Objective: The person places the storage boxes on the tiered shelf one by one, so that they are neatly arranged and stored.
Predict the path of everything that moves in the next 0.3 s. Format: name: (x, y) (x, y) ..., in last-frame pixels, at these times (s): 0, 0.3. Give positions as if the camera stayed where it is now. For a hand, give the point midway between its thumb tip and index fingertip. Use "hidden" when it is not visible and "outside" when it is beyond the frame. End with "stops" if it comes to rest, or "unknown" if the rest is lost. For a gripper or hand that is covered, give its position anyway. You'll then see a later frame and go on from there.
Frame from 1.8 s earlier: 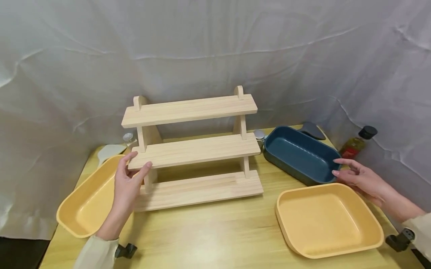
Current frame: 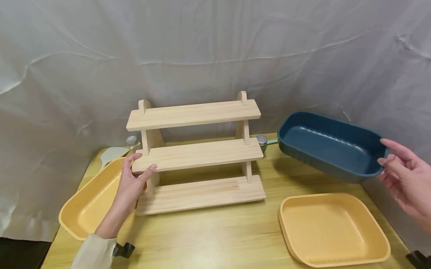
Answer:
dark teal storage box: (332, 146) (332, 129)
right hand: (384, 148) (387, 131)

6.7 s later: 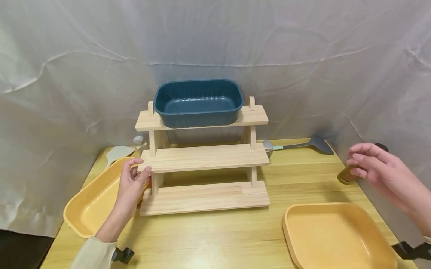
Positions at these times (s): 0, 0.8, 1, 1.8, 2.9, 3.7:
yellow storage box: (337, 238) (337, 238) (337, 238) (337, 238) (336, 221) (313, 187)
right hand: (353, 155) (371, 195) (368, 201) (362, 213) (366, 201) (351, 174)

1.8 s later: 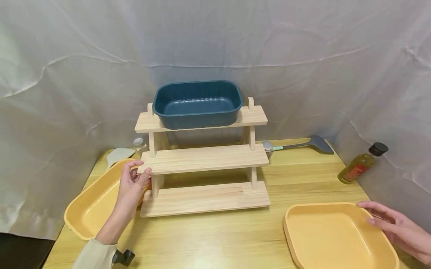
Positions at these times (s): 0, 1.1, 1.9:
yellow storage box: (339, 238) (337, 221) (314, 187)
right hand: (363, 212) (367, 200) (352, 173)

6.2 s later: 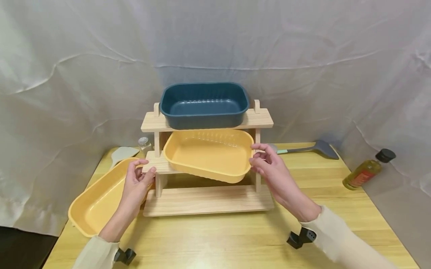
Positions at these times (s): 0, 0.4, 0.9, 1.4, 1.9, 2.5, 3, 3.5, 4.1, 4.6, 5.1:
left hand: (152, 165) (153, 166) (153, 166) (153, 166) (153, 166) (153, 166) (152, 165) (152, 165) (151, 167) (141, 168) (114, 177)
right hand: (252, 154) (250, 155) (249, 148) (247, 143) (246, 139) (252, 139) (266, 143) (271, 152) (266, 155) stops

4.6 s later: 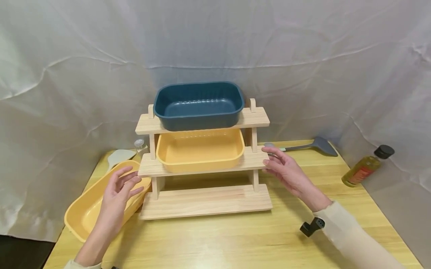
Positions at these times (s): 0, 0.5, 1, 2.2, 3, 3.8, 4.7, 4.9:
yellow storage box: (106, 202) (106, 202) (106, 202) (110, 201) (97, 199) (81, 195) (98, 213) (105, 217)
left hand: (136, 172) (109, 181) (76, 197) (82, 219) (64, 222) (41, 224) (48, 221) (57, 221)

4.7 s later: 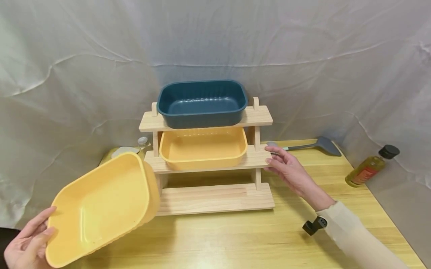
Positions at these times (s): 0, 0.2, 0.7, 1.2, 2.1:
yellow storage box: (102, 208) (109, 213) (145, 213) (183, 208) (209, 204)
left hand: (54, 216) (63, 216) (106, 207) (143, 200) (170, 196)

